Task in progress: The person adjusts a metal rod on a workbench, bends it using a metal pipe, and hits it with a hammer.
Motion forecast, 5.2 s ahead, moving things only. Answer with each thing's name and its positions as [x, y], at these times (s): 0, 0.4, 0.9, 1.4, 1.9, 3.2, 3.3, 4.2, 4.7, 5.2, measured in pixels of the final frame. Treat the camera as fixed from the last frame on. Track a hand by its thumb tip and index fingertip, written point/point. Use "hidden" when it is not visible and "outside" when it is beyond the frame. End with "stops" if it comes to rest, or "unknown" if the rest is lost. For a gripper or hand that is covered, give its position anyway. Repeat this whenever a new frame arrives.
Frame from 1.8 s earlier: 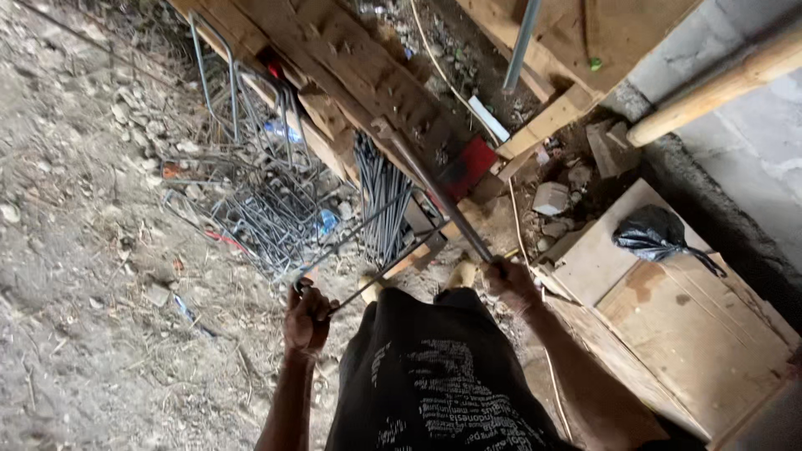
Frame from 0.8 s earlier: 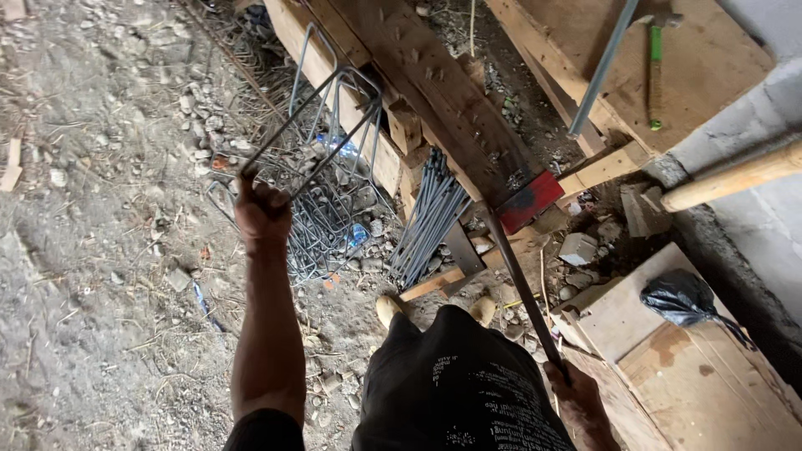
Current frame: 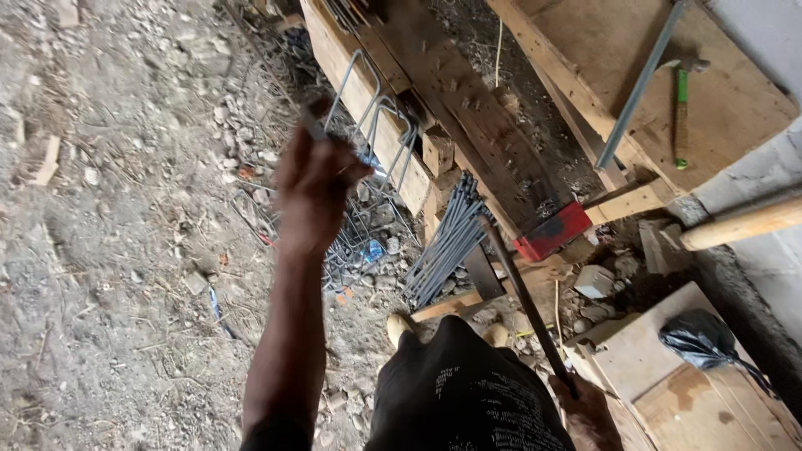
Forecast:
bent rectangular rebar stirrup: [333, 140] [378, 130] [384, 136] [381, 131] hidden hidden hidden hidden hidden hidden
dark rusty bending pipe: [529, 304] [522, 324] [551, 344] [554, 313] [673, 182] [701, 143] stops
straight steel rod: hidden hidden hidden hidden hidden hidden hidden hidden [436, 252] [406, 245]
left hand: [333, 146]/[328, 106] [397, 105]/[393, 112] [396, 112]/[386, 105] [390, 147]/[378, 148] [408, 370]/[406, 370] [494, 237]/[486, 236] [477, 232]/[483, 241] [449, 253]/[442, 240] [434, 249]/[435, 249] [409, 240]/[412, 237]
right hand: [552, 380]/[553, 392] [555, 400]/[559, 410] [571, 422]/[576, 435] [573, 399]/[575, 412] [657, 213]/[666, 231] [681, 279]/[675, 281] [684, 301]/[676, 301] [648, 313]/[645, 313] [662, 328]/[659, 328] [516, 301]/[494, 287]

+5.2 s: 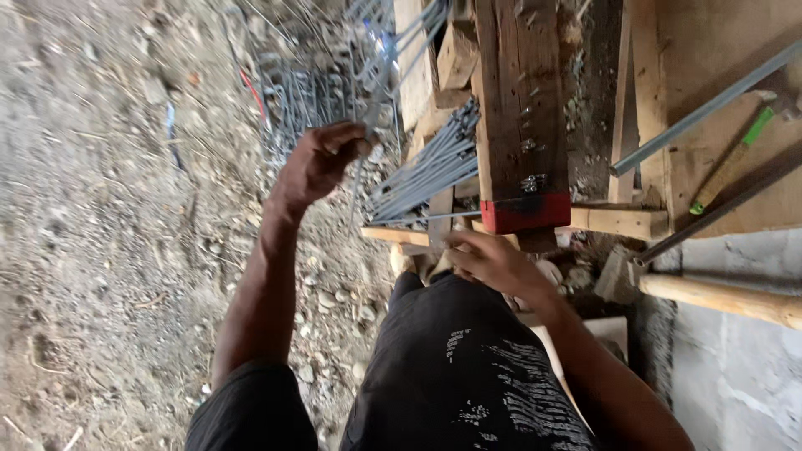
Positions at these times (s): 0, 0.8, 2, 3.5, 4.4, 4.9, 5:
straight steel rod: [365, 150] [561, 48] [504, 87] [482, 89] [487, 115] [476, 113] [476, 128]
claw hammer with green handle: [742, 147] [742, 147] [746, 140] [602, 53] outside outside outside
left hand: [371, 146]/[376, 145] [384, 298]/[387, 280] [466, 289]/[479, 292] [492, 302]/[487, 295] [496, 317]/[501, 310] [489, 323]/[492, 318] [488, 325]/[484, 319]
right hand: [453, 266]/[440, 241] [533, 68]/[518, 97] [704, 166]/[707, 171] [637, 102]/[627, 113] outside [646, 35]/[639, 62] [737, 2]/[700, 27]

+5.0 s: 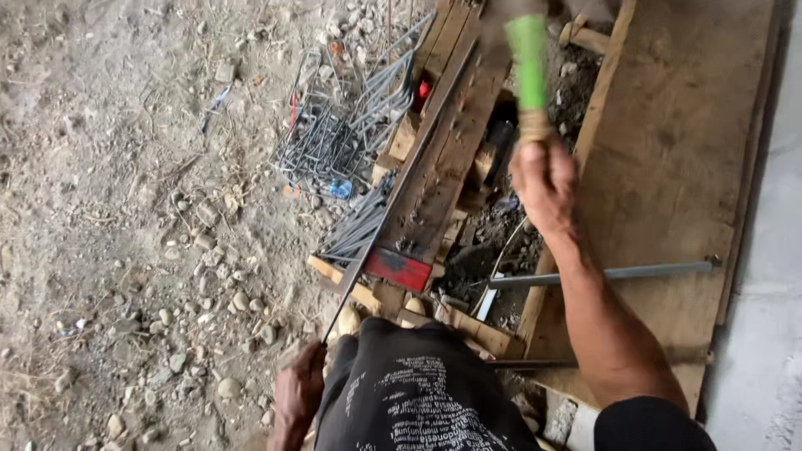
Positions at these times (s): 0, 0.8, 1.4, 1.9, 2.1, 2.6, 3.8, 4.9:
straight steel rod: [401, 188] [400, 208] [413, 177] [408, 189] [404, 184] [402, 204] [418, 161] [427, 141]
claw hammer with green handle: [531, 75] [622, 124] [540, 127] [650, 118] [469, 139] [469, 157] [469, 135] [468, 149]
left hand: [324, 348]/[327, 345] [317, 379]/[324, 375] [342, 332]/[345, 335] [333, 353]/[338, 354] [334, 350]/[335, 356] [330, 357]/[333, 358] [352, 309]/[355, 315] [358, 299]/[361, 296]
right hand: [529, 149]/[517, 162] [560, 174]/[548, 176] [530, 174]/[522, 186] [570, 155]/[556, 166] [498, 188]/[504, 201] [500, 181]/[501, 199] [499, 182]/[503, 195] [487, 212]/[491, 228]

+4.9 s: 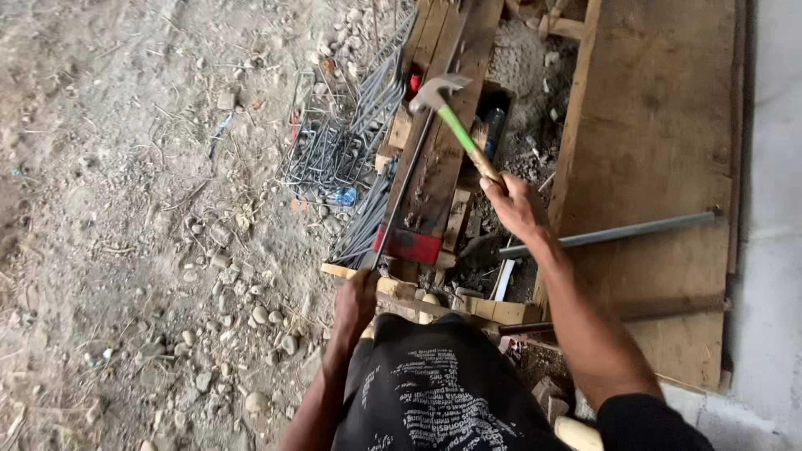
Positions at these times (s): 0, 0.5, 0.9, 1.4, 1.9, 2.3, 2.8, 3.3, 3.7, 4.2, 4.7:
straight steel rod: [422, 132] [413, 155] [400, 172] [414, 155] [414, 163] [417, 156] [421, 148] [422, 140] [424, 145] [423, 140] [424, 151]
claw hammer with green handle: [461, 134] [540, 221] [527, 259] [502, 213] [543, 101] [511, 90] [538, 86] [502, 88] [485, 108] [457, 127] [482, 132]
left hand: [374, 285]/[376, 284] [369, 299]/[377, 303] [372, 283]/[388, 285] [378, 282]/[389, 287] [371, 300]/[382, 309] [373, 297]/[382, 307] [383, 283]/[388, 293] [383, 266]/[393, 277] [382, 267]/[388, 284] [384, 277]/[391, 290] [385, 276]/[390, 290]
right hand: [486, 190]/[492, 205] [531, 273]/[527, 288] [517, 307]/[513, 324] [508, 265]/[506, 280] [515, 162]/[515, 160] [500, 156]/[502, 161] [519, 156]/[514, 152] [504, 155]/[507, 162] [495, 158]/[508, 172] [481, 181]/[496, 192] [491, 187]/[496, 200]

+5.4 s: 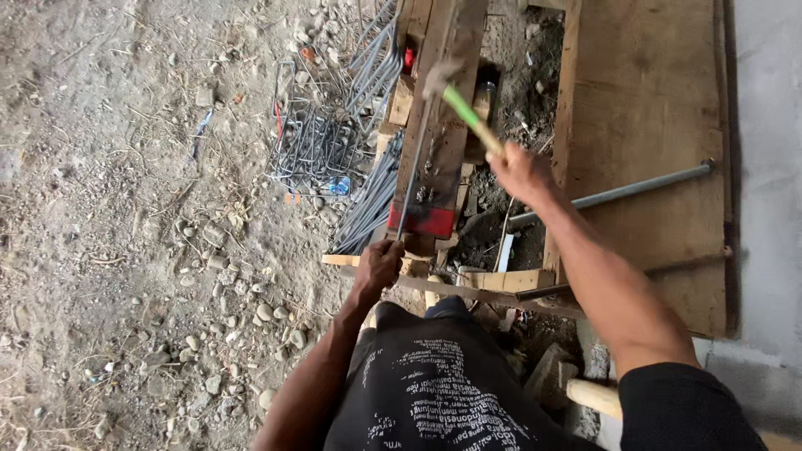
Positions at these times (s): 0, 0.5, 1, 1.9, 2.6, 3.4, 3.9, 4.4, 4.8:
straight steel rod: [426, 110] [428, 103] [413, 159] [391, 214] [390, 217] [387, 214] [407, 172] [416, 165] [422, 131]
claw hammer with green handle: [466, 115] [474, 104] [563, 42] [472, 78] [538, 29] [468, 80] [516, 50] [507, 64] [460, 103]
left hand: [398, 246]/[404, 258] [398, 242]/[404, 258] [366, 329]/[367, 349] [334, 411]/[334, 427] [338, 405]/[331, 418] [340, 403]/[324, 414] [360, 345]/[353, 355] [383, 304]/[372, 322] [394, 283]/[383, 295]
right hand: [498, 150]/[504, 158] [496, 155]/[501, 168] [542, 125]/[540, 132] [494, 131]/[500, 141] [526, 103]/[530, 109] [498, 135]/[505, 148] [516, 118]/[524, 129] [516, 129]/[518, 131] [492, 152]/[505, 162]

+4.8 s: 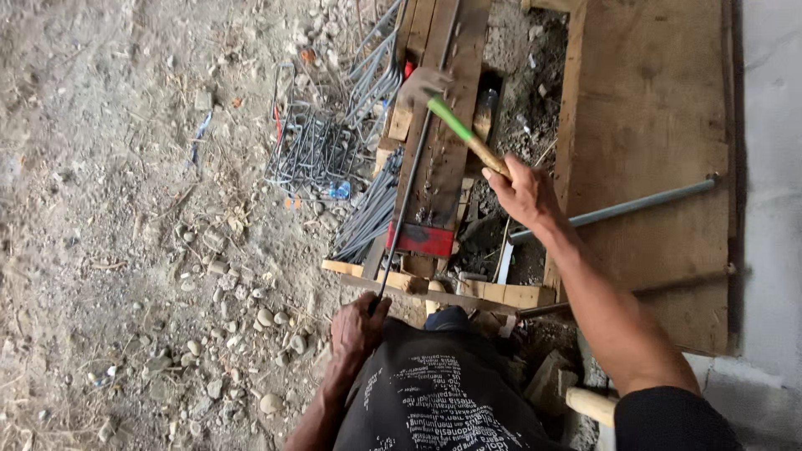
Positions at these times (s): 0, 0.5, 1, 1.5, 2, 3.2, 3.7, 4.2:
straight steel rod: [419, 150] [414, 176] [423, 145] [427, 135] [420, 135] hidden hidden hidden
claw hammer with green handle: [456, 125] [508, 94] [532, 87] [526, 113] [466, 128] [472, 109] [530, 105] [653, 234]
left hand: [389, 304]/[378, 316] [384, 325]/[376, 336] [402, 294]/[401, 314] [408, 276]/[414, 298] [395, 284]/[396, 303] unknown
right hand: [488, 174]/[501, 185] [508, 160]/[513, 167] [531, 157]/[526, 168] [533, 173]/[537, 198] [494, 178]/[502, 190] [498, 162]/[504, 168] [526, 160]/[531, 179] [631, 236]/[620, 246]

